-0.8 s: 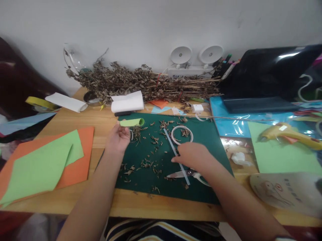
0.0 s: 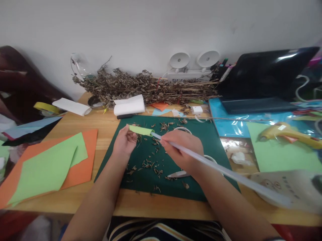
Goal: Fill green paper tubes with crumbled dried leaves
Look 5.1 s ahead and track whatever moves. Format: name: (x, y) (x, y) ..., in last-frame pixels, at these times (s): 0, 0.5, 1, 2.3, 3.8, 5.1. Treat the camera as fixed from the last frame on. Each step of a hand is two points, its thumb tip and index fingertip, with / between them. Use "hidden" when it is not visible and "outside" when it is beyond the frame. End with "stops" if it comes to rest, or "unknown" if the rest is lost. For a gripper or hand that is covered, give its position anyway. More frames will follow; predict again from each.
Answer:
green paper tube: (141, 131) (144, 131) (149, 135) (147, 133) (150, 136) (138, 131)
long translucent glue stick: (209, 163) (228, 152) (226, 169) (224, 158) (215, 178) (234, 144)
left hand: (128, 126)/(129, 126) (131, 126)/(132, 126) (134, 127)/(135, 126) (132, 127)/(135, 126) (135, 127)/(135, 128) (129, 127)/(131, 126)
right hand: (164, 141)/(161, 143) (176, 138)/(171, 141) (166, 143)/(164, 145) (179, 137)/(184, 145) (172, 140)/(175, 149) (187, 132)/(191, 135)

